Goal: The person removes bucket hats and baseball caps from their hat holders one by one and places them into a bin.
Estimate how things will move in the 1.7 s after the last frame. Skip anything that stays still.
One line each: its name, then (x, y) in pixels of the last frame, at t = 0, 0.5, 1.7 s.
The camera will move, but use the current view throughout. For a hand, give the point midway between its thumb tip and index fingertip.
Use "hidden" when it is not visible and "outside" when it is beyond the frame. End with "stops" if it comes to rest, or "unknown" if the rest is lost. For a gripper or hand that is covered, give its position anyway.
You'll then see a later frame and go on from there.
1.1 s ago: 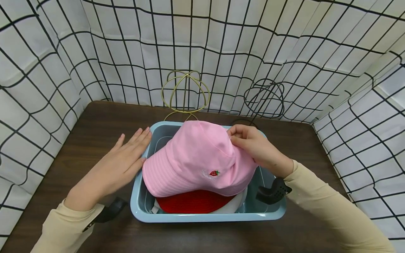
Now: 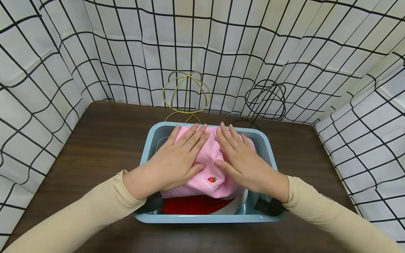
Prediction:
pink baseball cap with strawberry patch: (207, 162) (205, 167) (203, 171)
left hand: (198, 150) (198, 155) (195, 163)
right hand: (208, 146) (202, 160) unknown

